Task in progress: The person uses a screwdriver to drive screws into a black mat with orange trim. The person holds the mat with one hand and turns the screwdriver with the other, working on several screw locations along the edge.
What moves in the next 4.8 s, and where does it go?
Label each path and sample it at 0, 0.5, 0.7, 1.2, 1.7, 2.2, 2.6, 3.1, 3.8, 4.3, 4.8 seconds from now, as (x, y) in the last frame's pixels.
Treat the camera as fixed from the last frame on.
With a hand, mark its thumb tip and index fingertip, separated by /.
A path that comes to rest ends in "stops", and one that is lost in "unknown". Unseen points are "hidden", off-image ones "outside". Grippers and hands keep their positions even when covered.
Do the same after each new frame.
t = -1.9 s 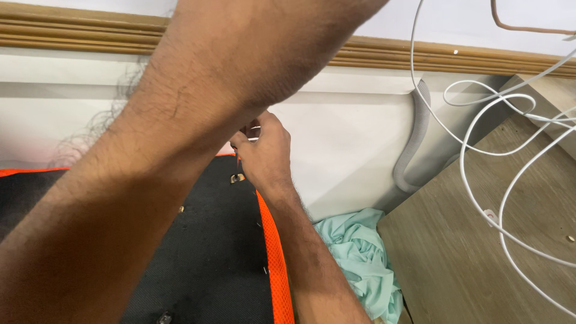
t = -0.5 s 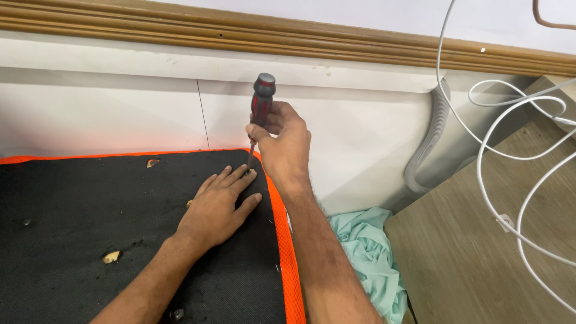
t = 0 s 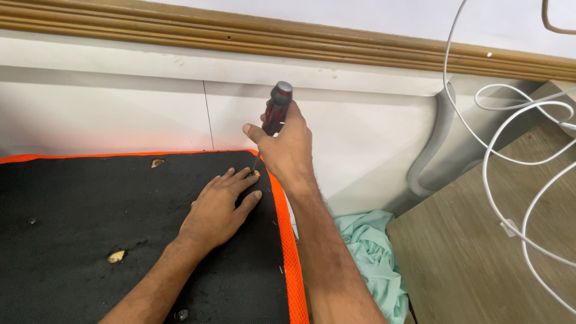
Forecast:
red and black screwdriver: (273, 121) (262, 119) (268, 123) (259, 122) (247, 131) (246, 130) (292, 124) (281, 123) (273, 123) (273, 120) (271, 118)
left hand: (257, 195)/(253, 174) (255, 195)/(252, 174) (254, 196)/(249, 173) (258, 187)/(245, 166) (249, 177)/(242, 171) (246, 179)/(241, 168) (248, 179)/(245, 171) stops
right hand: (253, 130)/(269, 112) (251, 132)/(264, 116) (249, 135)/(262, 114) (249, 138)/(261, 115) (239, 139)/(247, 120) (231, 141)/(246, 126) (274, 125)/(285, 118) (263, 129)/(275, 119) (261, 125)/(271, 105) (262, 126)/(269, 106) (257, 125)/(269, 106)

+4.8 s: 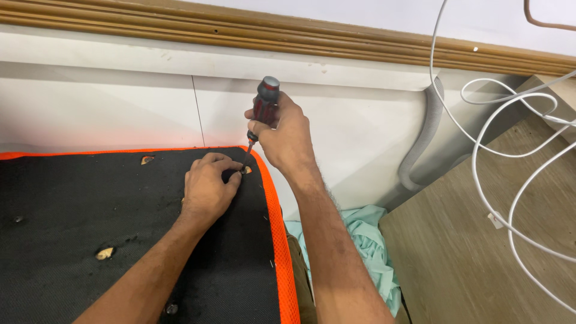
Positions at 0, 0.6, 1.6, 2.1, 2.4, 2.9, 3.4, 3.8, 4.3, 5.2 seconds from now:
red and black screwdriver: (262, 114) (260, 116) (255, 118) (260, 119) (265, 119) (251, 117) (266, 114) (249, 112) (244, 115) (236, 115)
right hand: (248, 120)/(260, 102) (243, 124)/(257, 107) (243, 126)/(251, 107) (241, 125)/(251, 114) (247, 127)/(256, 114) (242, 130)/(250, 111) (245, 109)/(255, 103) (228, 83)/(238, 108) (213, 105)/(231, 124) (213, 103)/(219, 131)

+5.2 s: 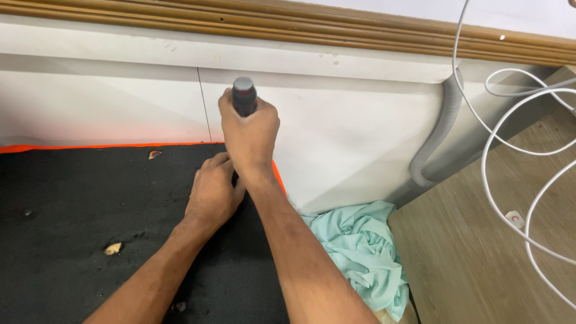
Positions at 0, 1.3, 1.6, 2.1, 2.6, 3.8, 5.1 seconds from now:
red and black screwdriver: (245, 108) (289, 171) (310, 170) (315, 170) (336, 167) (287, 175) (370, 219)
black seat mat with orange trim: (126, 245) (143, 245) (167, 233) (177, 235) (209, 246) (211, 246) (208, 241)
left hand: (244, 179)/(239, 166) (28, 199)/(22, 216) (36, 195)/(24, 208) (52, 202)/(27, 216) (64, 235)/(25, 261) (161, 163)/(129, 153) (39, 214)/(28, 209)
right hand: (221, 96)/(227, 125) (259, 185)/(292, 189) (278, 180)/(310, 188) (286, 180)/(317, 188) (309, 182)/(341, 192) (265, 184)/(291, 175) (363, 223)/(351, 221)

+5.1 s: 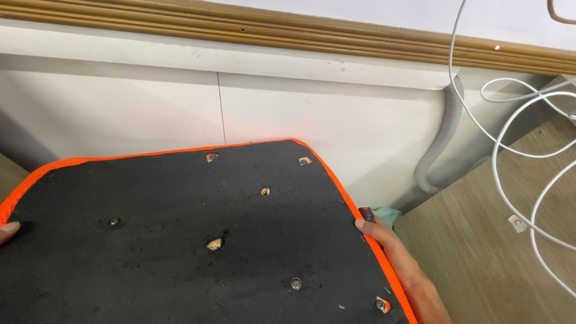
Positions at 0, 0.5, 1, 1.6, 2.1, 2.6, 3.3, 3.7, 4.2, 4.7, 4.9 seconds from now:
red and black screwdriver: (368, 217) (383, 228) (359, 166) (243, 87) (242, 95) (238, 95) (231, 100) (244, 102) (246, 104) (237, 102) (239, 103)
black seat mat with orange trim: (211, 243) (210, 251) (211, 246) (215, 262) stops
right hand: (362, 219)/(350, 219) (370, 229)/(368, 239) (344, 177)/(354, 175) (228, 82)/(251, 67) (226, 94)/(246, 86) (222, 95)/(239, 86) (212, 100)/(231, 89) (225, 98)/(242, 91) (228, 101)/(245, 92) (220, 104)/(237, 89) (223, 108)/(234, 79)

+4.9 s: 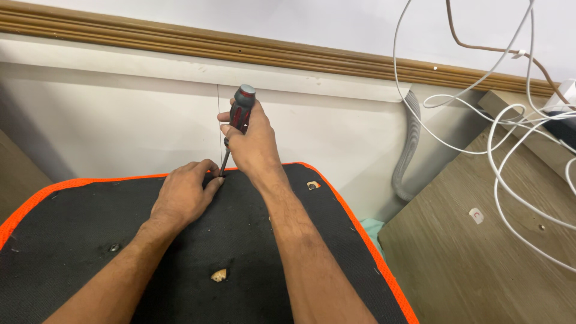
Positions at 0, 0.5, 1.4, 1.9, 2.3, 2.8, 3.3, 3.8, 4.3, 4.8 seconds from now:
red and black screwdriver: (238, 121) (231, 120) (230, 122) (226, 123) (223, 124) (218, 128) (227, 128) (227, 124) (215, 123) (215, 127)
left hand: (220, 182)/(213, 176) (219, 181)/(215, 176) (217, 184)/(213, 177) (216, 184)/(213, 178) (216, 184)/(212, 179) (215, 185)/(211, 180) (207, 185)/(212, 179) (207, 186)/(211, 177) (213, 186)/(207, 182) (214, 186)/(210, 180)
right hand: (224, 125)/(233, 102) (217, 128)/(224, 114) (212, 135)/(227, 116) (211, 136)/(224, 119) (208, 140)/(222, 120) (208, 142)/(217, 124) (210, 142)/(219, 123) (215, 130)/(229, 111) (204, 142)/(219, 122) (205, 145)/(218, 127)

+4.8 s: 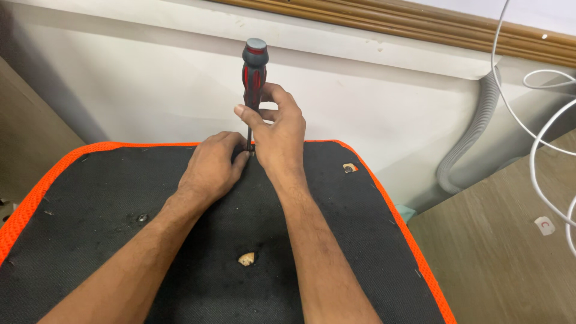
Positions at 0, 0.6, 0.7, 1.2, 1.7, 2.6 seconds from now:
red and black screwdriver: (253, 87) (245, 80) (242, 83) (240, 84) (247, 86) (242, 90)
right hand: (240, 108)/(256, 88) (235, 101)/(252, 80) (231, 102)/(249, 84) (238, 109)/(248, 90) (236, 110)/(251, 90) (237, 128)/(246, 117)

